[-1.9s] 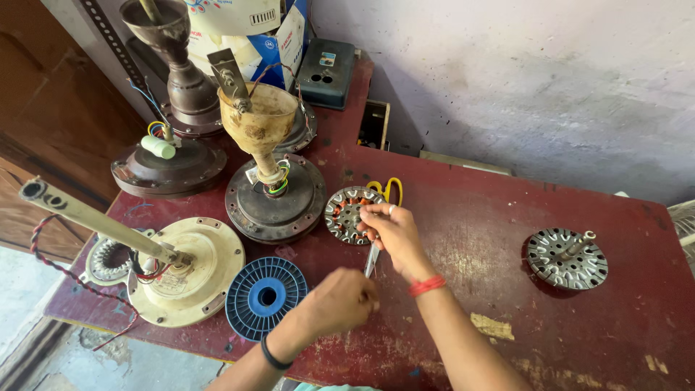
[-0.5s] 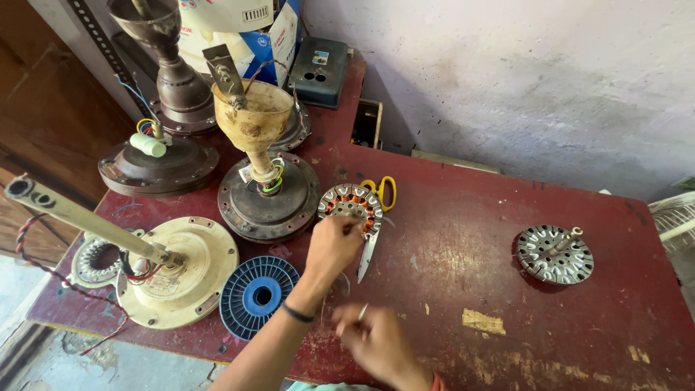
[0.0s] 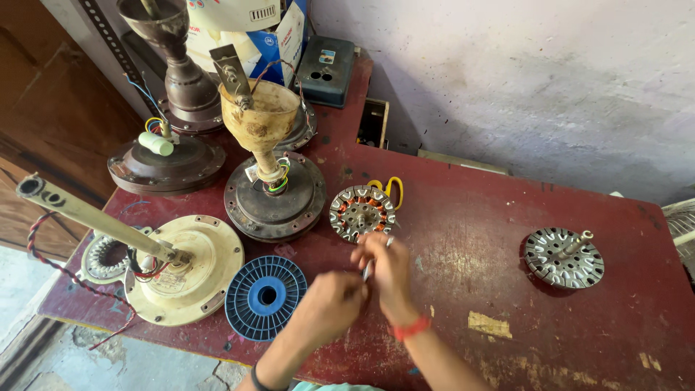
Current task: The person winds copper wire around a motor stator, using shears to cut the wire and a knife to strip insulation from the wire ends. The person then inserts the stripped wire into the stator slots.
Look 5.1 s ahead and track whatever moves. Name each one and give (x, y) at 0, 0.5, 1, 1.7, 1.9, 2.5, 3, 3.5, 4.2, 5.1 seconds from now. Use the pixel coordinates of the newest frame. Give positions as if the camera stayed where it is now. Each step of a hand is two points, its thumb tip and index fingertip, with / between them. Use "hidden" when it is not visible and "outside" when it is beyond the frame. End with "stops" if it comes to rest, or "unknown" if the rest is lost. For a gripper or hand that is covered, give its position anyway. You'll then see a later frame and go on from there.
blue wire spool: (267, 298) (267, 298) (267, 298) (267, 298) (267, 298) (267, 298) (267, 298) (267, 298) (271, 290) (282, 243)
thin copper wire: (333, 298) (341, 290) (373, 283) hidden hidden hidden hidden hidden hidden hidden
left hand: (361, 290)/(361, 298) (367, 211)/(375, 216) (358, 303)/(365, 303) (369, 283)/(371, 284) (358, 298)/(354, 306) (367, 245)/(368, 247) (353, 230)/(348, 236) (349, 326)/(358, 318) (283, 340)/(285, 259) (318, 264)/(270, 207)
right hand: (370, 243)/(360, 245) (344, 318)/(338, 325) (366, 232)/(365, 237) (380, 215)/(370, 219) (369, 223)/(360, 224) (381, 243)/(370, 246) (349, 307)/(345, 307) (388, 266)/(383, 259) (313, 343)/(313, 322) (340, 258)/(337, 254)

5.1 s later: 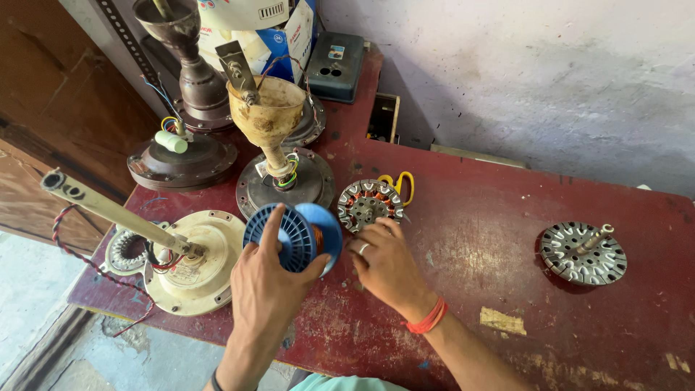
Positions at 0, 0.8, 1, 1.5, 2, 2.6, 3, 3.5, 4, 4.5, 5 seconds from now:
blue wire spool: (291, 239) (351, 223) (345, 222) (281, 297) (285, 312) stops
thin copper wire: hidden hidden hidden hidden hidden hidden hidden hidden (364, 258) (356, 266) (350, 272)
left hand: (327, 260)/(280, 204) (380, 228)/(341, 182) (373, 224)/(334, 181) (314, 297)/(280, 266) (358, 207)/(344, 216) (351, 266)/(352, 263) (349, 246)/(346, 249) (373, 219)/(377, 222) (365, 266)/(364, 270) (356, 235)/(367, 236) (364, 253)/(366, 259)
right hand: (350, 254)/(348, 251) (386, 166)/(389, 166) (379, 156)/(383, 159) (353, 237)/(356, 230) (352, 263)/(353, 252) (381, 209)/(376, 212) (370, 220)/(366, 218) (357, 281)/(352, 279) (381, 202)/(378, 203) (350, 290)/(346, 287) (388, 203)/(383, 204)

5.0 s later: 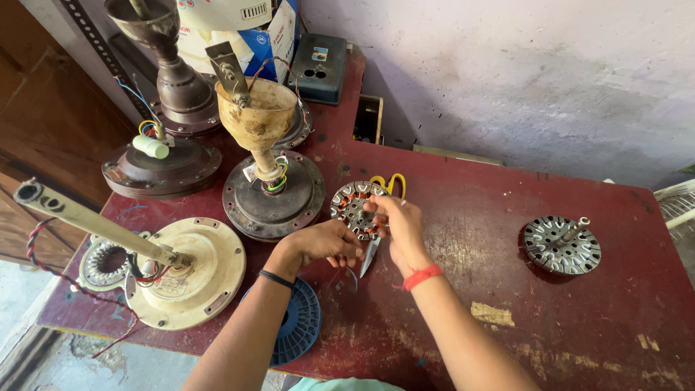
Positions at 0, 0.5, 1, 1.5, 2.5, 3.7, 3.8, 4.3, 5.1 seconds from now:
thin copper wire: (345, 274) (345, 275) (329, 280) (343, 280) (347, 264) (334, 264) (333, 265) (347, 258) (336, 302)
left hand: (359, 254)/(361, 260) (352, 227)/(358, 237) (360, 253)/(357, 261) (341, 208)/(341, 201) (347, 208)/(359, 191) (351, 216)/(364, 202) (352, 217)/(365, 205) (349, 202)/(355, 187) (358, 216)/(360, 215)
right hand: (380, 203)/(375, 205) (338, 299)/(332, 304) (372, 207)/(370, 204) (347, 300)/(345, 297) (385, 203)/(380, 205) (355, 215)/(353, 217) (356, 212)/(354, 213) (350, 265)/(346, 265) (341, 308)/(335, 306)

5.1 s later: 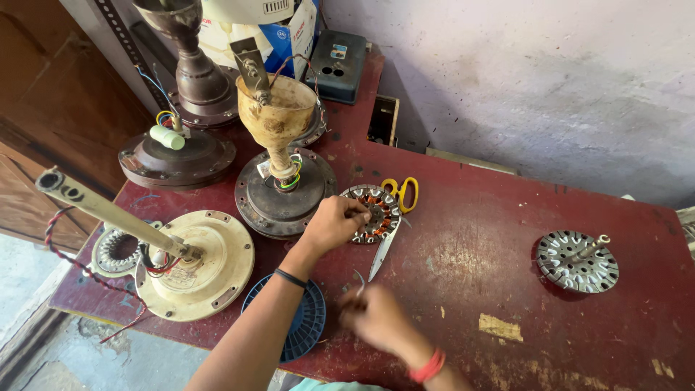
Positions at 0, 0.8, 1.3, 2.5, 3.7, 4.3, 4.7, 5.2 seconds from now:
blue wire spool: (287, 316) (287, 316) (287, 316) (287, 316) (287, 316) (279, 305) (301, 293) (310, 296)
thin copper wire: (339, 302) (348, 298) (341, 289) (373, 252) hidden (333, 303) (347, 288) (351, 286)
left hand: (365, 217)/(367, 216) (360, 233)/(365, 237) (359, 277)/(361, 282) (376, 242)/(372, 248) (331, 245)/(325, 236) (291, 342)/(303, 279) (304, 337)/(318, 268) (287, 338)/(320, 277)
right hand: (344, 308)/(338, 306) (352, 319)/(348, 320) (373, 205)/(368, 204) (382, 254)/(375, 258) (312, 370)/(316, 346) (346, 301)/(343, 298) (354, 290)/(352, 286) (356, 291)/(354, 285)

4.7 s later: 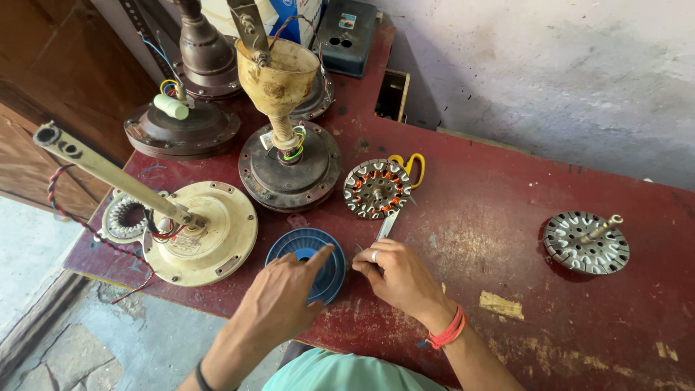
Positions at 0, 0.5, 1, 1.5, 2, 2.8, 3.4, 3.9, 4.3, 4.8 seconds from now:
thin copper wire: (352, 264) (356, 262) (380, 217) (387, 211) (369, 237) (358, 243) (365, 254) (360, 236) (364, 242) (359, 237)
left hand: (308, 309)/(324, 243) (291, 309)/(326, 251) (381, 190)/(380, 154) (379, 172)/(388, 165) (380, 184)/(393, 175) (374, 192)/(394, 175) (384, 173)/(383, 165) stops
right hand: (359, 266)/(358, 262) (361, 267)/(359, 261) (384, 220)/(382, 212) (393, 211)/(393, 209) (395, 195)/(393, 196) (370, 197)/(367, 189) (366, 274)/(363, 268) (378, 193)/(382, 192) (371, 244)/(369, 247) (380, 206)/(384, 208)

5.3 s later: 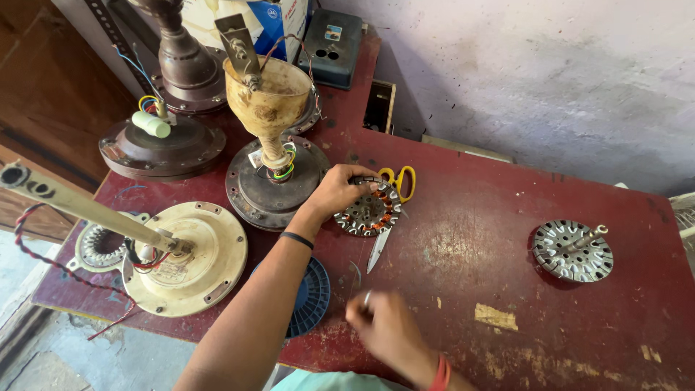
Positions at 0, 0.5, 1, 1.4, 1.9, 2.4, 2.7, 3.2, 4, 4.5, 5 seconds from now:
copper-wound motor stator: (368, 206) (368, 208) (366, 210) (356, 210) (369, 210) (370, 208) (375, 209) (388, 210) stops
blue wire spool: (301, 296) (301, 296) (301, 296) (301, 296) (301, 296) (301, 296) (301, 296) (301, 296) (275, 289) (282, 305) (282, 305)
thin copper wire: (349, 302) (354, 250) (353, 256) (356, 263) (370, 305) (348, 297) (343, 318) (451, 261) (454, 244) (406, 250) (441, 241)
left hand: (375, 188)/(378, 178) (368, 177)/(376, 178) (366, 184)/(378, 178) (364, 184)/(380, 180) (361, 183)/(379, 183) (375, 181)/(379, 180) (376, 180)/(376, 174) (389, 233)/(387, 218) (277, 233)/(280, 232) (379, 266)/(389, 257) (339, 163)/(350, 179)
right hand: (353, 313)/(350, 314) (373, 217)/(376, 220) (396, 185)/(393, 187) (362, 202)/(358, 205) (375, 254)/(369, 252) (350, 305)/(347, 307) (347, 326)/(344, 328) (477, 262)/(471, 259) (489, 237)/(485, 233) (432, 236)/(427, 240) (447, 234)/(445, 234)

